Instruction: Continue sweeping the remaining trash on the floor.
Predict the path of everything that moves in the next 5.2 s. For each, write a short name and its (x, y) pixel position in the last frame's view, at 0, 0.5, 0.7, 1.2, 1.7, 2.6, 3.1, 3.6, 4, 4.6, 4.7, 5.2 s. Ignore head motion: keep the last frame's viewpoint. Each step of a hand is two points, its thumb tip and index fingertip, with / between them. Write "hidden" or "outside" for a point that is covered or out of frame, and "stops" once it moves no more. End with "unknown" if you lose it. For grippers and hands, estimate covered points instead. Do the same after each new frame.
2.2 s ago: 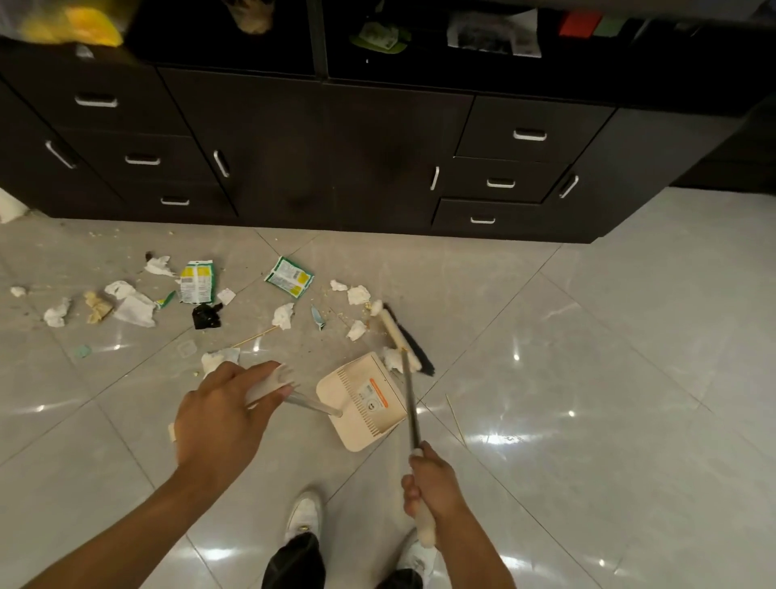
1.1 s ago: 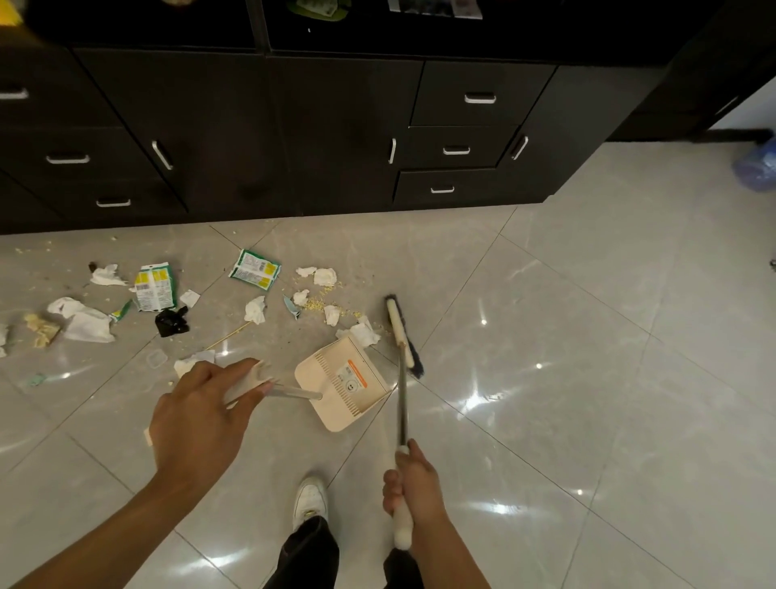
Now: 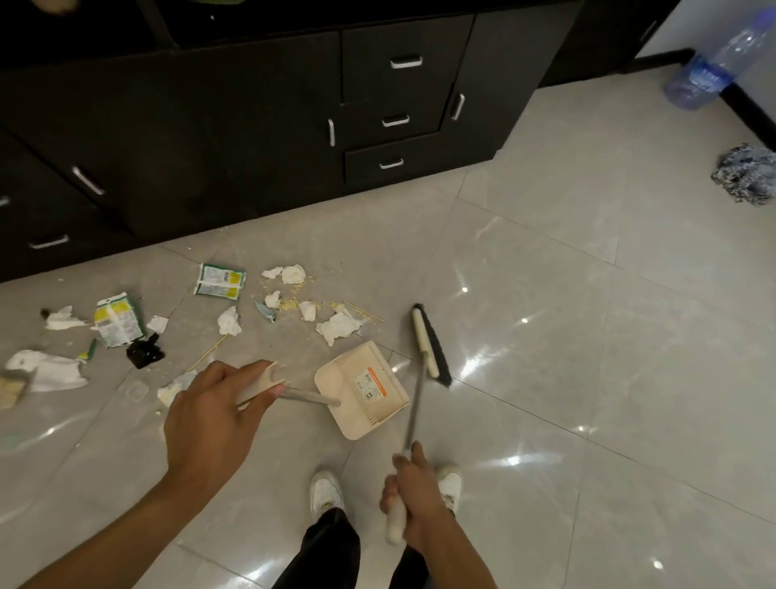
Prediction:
broom with metal handle: (420, 389) (331, 352) (353, 340) (278, 367) (289, 330) (252, 341) (275, 334) (195, 404) (221, 359) (189, 428) (175, 438) (255, 347)
beige long-handled dustpan: (359, 390) (267, 386) (232, 390) (169, 423) (137, 423) (146, 414) (135, 403) (120, 414) (109, 417) (87, 448) (86, 453) (96, 443)
crumpled white tissue: (338, 325) (338, 325) (338, 325) (255, 340) (246, 338) (246, 338) (246, 338) (211, 378) (198, 387) (170, 409) (171, 411) (177, 416)
crumpled white tissue: (292, 274) (292, 274) (292, 274) (292, 274) (292, 274) (137, 330) (126, 338) hidden hidden hidden hidden hidden
crumpled white tissue: (229, 322) (229, 322) (229, 322) (229, 322) (229, 322) (162, 347) (98, 352) (1, 390) (141, 381) stops
stained white tissue wad: (175, 390) (175, 390) (175, 390) (175, 390) (175, 390) (175, 390) (175, 390) (175, 390) (175, 390) (175, 390) (29, 437) (172, 405)
left hand: (276, 388)/(268, 367) (185, 421)/(174, 401) (152, 438)/(142, 418) (76, 491)/(61, 477) (36, 504)/(12, 493) (36, 474)/(19, 475) (52, 443)/(28, 435) (55, 426)/(25, 421) (38, 432)/(15, 425) (31, 461)/(15, 452) (31, 462)/(18, 452) (48, 476)/(38, 455)
right hand: (395, 466)/(412, 439) (342, 438)/(355, 408) (355, 432)/(371, 400) (300, 442)/(298, 411) (313, 417)/(321, 382) (314, 410)/(311, 380) (316, 400)/(315, 372) (284, 473)/(273, 442) (291, 447)/(282, 407) (259, 492)/(255, 449) (260, 493)/(252, 455) (300, 421)/(303, 387)

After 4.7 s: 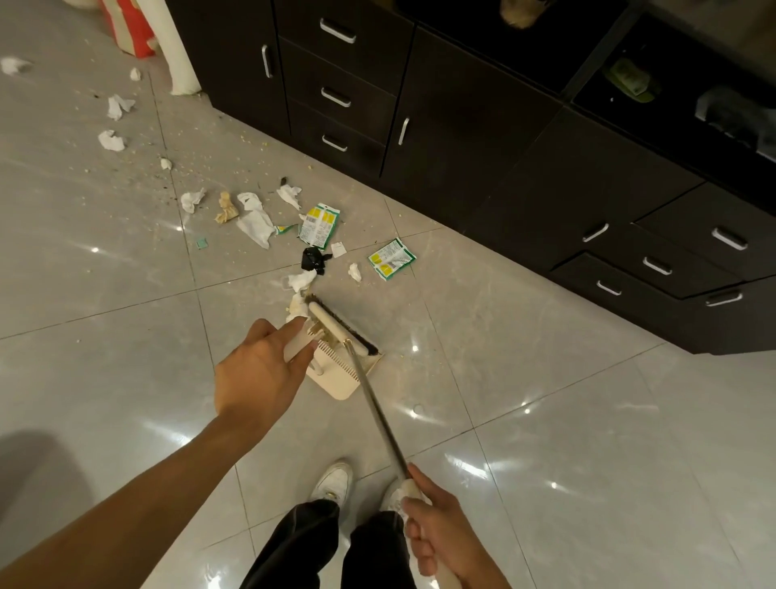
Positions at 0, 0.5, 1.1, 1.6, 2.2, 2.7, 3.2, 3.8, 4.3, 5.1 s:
broom with metal handle: (369, 395) (466, 381) (389, 391) (465, 398) (446, 477) (513, 561) (467, 575) (401, 547) (386, 512) (394, 400)
beige long-handled dustpan: (336, 363) (348, 364) (381, 375) (385, 367) (428, 447) (436, 524) (363, 541) (356, 524) (279, 472) (308, 380)
crumpled white tissue: (353, 354) (355, 363) (370, 365) (383, 367) (413, 420) hidden hidden hidden hidden hidden
left hand: (311, 341)/(301, 322) (313, 361)/(312, 337) (369, 351)/(368, 325) (366, 354)/(364, 329) (409, 432)/(407, 400) (387, 483)/(383, 444) (307, 506)/(305, 467) (310, 496)/(313, 456) (227, 446)/(228, 413) (275, 362)/(276, 339)
right hand: (405, 508)/(407, 463) (462, 477)/(474, 445) (411, 511)/(418, 471) (452, 506)/(468, 473) outside/(452, 554) outside outside outside outside/(380, 575) (376, 515)/(400, 478)

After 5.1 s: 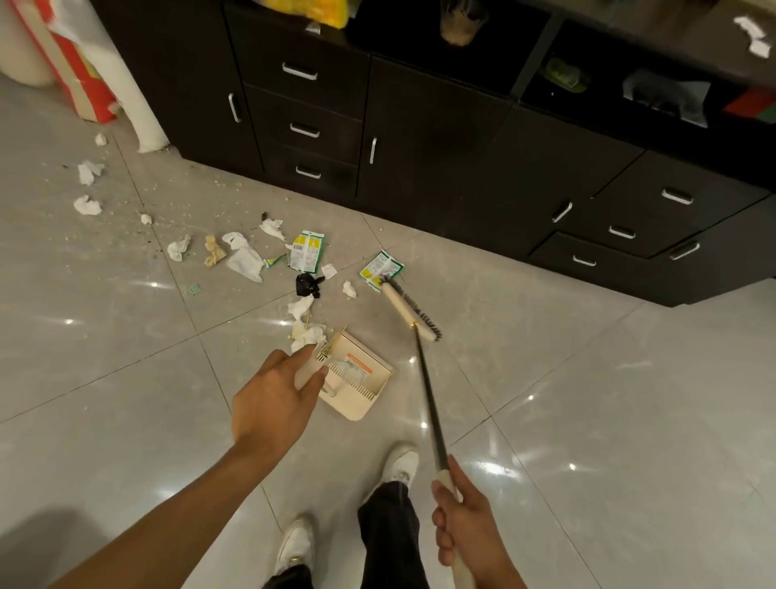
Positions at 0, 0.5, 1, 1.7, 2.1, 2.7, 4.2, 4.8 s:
broom with metal handle: (427, 383) (462, 333) (473, 278) (429, 220) (421, 233) (416, 232) (422, 221) (388, 222)
beige long-handled dustpan: (350, 376) (412, 303) (416, 264) (383, 191) (386, 193) (385, 196) (362, 196) (361, 197)
green and yellow packet: (381, 270) (381, 270) (411, 220) (389, 195) (381, 201) (385, 186) (358, 187) (360, 188)
left hand: (319, 365)/(314, 345) (387, 284)/(376, 269) (381, 249)/(371, 238) (360, 171)/(345, 165) (366, 170)/(352, 164) (366, 173)/(353, 166) (343, 183)/(334, 173) (340, 174)/(328, 166)
right hand: (435, 487)/(447, 451) (481, 394)/(482, 375) (501, 356)/(498, 335) (443, 264)/(443, 253) (468, 299)/(458, 284) (438, 278)/(439, 268) (437, 275)/(441, 262) (409, 265)/(405, 254)

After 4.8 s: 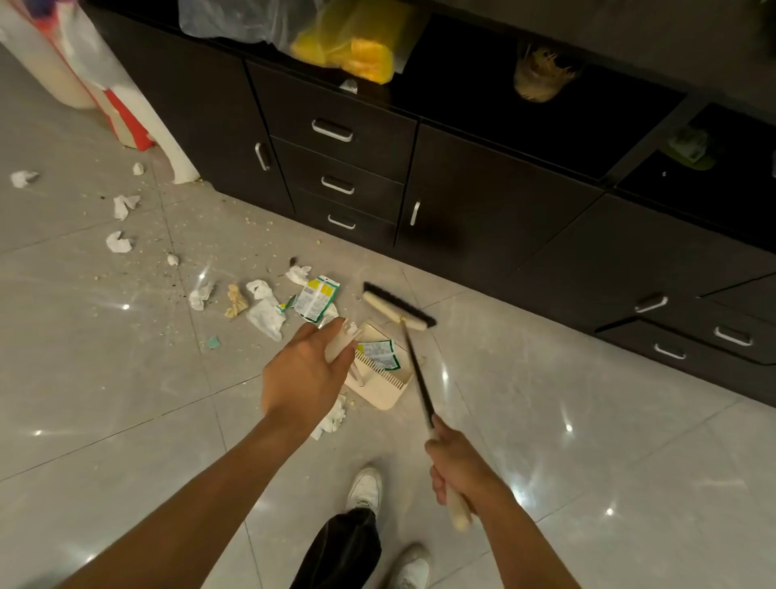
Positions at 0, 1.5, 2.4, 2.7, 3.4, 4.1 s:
broom with metal handle: (416, 364) (533, 544) (496, 518) (493, 483) (380, 486) (339, 521)
beige long-handled dustpan: (377, 368) (452, 490) (436, 517) (417, 510) (307, 556) (129, 453)
green and yellow packet: (377, 355) (454, 474) (435, 504) (416, 498) (312, 537) (129, 440)
left hand: (350, 339)/(339, 316) (401, 473)/(384, 462) (392, 507)/(375, 482) (366, 503)/(354, 477) (226, 588)/(220, 559) (11, 485)/(19, 465)
right hand: (436, 444)/(435, 410) outside outside outside/(511, 560) outside/(417, 555) outside

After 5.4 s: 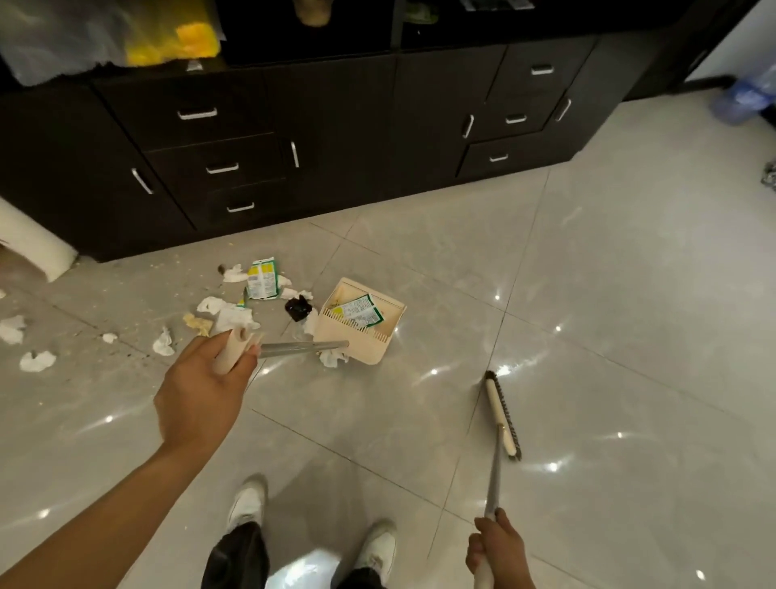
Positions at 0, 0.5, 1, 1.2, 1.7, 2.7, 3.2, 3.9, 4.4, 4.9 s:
broom with metal handle: (497, 455) (310, 381) (277, 376) (330, 429) (243, 413) (211, 509) (65, 362) (149, 310) (117, 283) (229, 248)
beige long-handled dustpan: (358, 322) (187, 324) (154, 309) (193, 311) (161, 345) (79, 380) outside outside outside outside
green and yellow packet: (358, 312) (186, 315) (154, 300) (194, 303) (164, 337) (84, 372) outside outside outside outside
green and yellow packet: (263, 278) (263, 278) (263, 278) (263, 278) (263, 278) (263, 278) (263, 278) (263, 278) (27, 196) (42, 186)
crumpled black wrapper: (298, 308) (298, 308) (298, 308) (298, 308) (298, 308) (298, 308) (298, 308) (298, 308) (192, 277) (209, 279)
large white tissue: (233, 317) (233, 317) (233, 317) (233, 317) (233, 317) (233, 317) (160, 307) (165, 296) (169, 288) (184, 290)
left hand: (252, 343)/(243, 338) (84, 358)/(77, 354) (56, 344)/(54, 336) (89, 330)/(87, 326) (41, 367)/(35, 367) outside outside outside outside outside
right hand: (474, 532)/(479, 508) (282, 455)/(312, 428) (234, 462)/(268, 438) (256, 514)/(301, 489) (193, 501)/(235, 474) outside/(180, 564) (4, 444)/(64, 418) (117, 369)/(132, 349) (91, 346)/(131, 326) (208, 299)/(232, 287)

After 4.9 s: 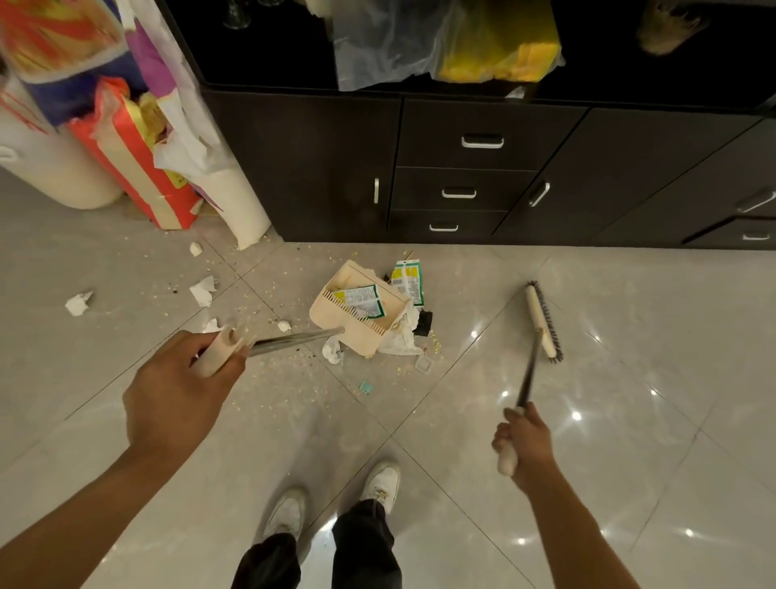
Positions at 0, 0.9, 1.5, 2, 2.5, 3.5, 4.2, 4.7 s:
broom with metal handle: (532, 358) (467, 335) (413, 312) (379, 365) (387, 372) (327, 411) (337, 441) (267, 418)
beige long-handled dustpan: (358, 310) (361, 303) (285, 321) (207, 402) (164, 435) (219, 404) (202, 424) (193, 426)
green and yellow packet: (359, 301) (362, 297) (285, 315) (206, 394) (165, 426) hidden hidden hidden
green and yellow packet: (407, 281) (407, 281) (372, 276) (288, 331) (253, 334) (205, 350) (209, 349) (158, 341)
crumpled black wrapper: (423, 323) (423, 323) (423, 323) (391, 332) (354, 342) (354, 342) (354, 342) (251, 355)
large white tissue: (401, 336) (401, 336) (401, 336) (363, 342) (329, 347) (280, 372) (268, 381) (222, 386)
crumpled tan scrap: (369, 346) (369, 346) (369, 346) (337, 347) (245, 369) (215, 413) (215, 420) (196, 421)
white tissue with dark tip: (406, 288) (406, 288) (406, 288) (256, 308) (222, 321) (150, 348) (137, 347) (137, 347)
left hand: (243, 344)/(224, 356) (250, 340)/(234, 354) (181, 377)/(162, 392) (110, 455)/(93, 458) (94, 460)/(76, 465) (184, 371)/(177, 367) (165, 396)/(154, 397) (164, 398)/(153, 399)
right hand: (506, 423)/(519, 404) (454, 425)/(469, 392) (420, 387)/(426, 356) (390, 466)/(400, 425) (382, 457)/(399, 423) (332, 568)/(347, 506) (321, 563)/(346, 510) (284, 566)/(300, 507)

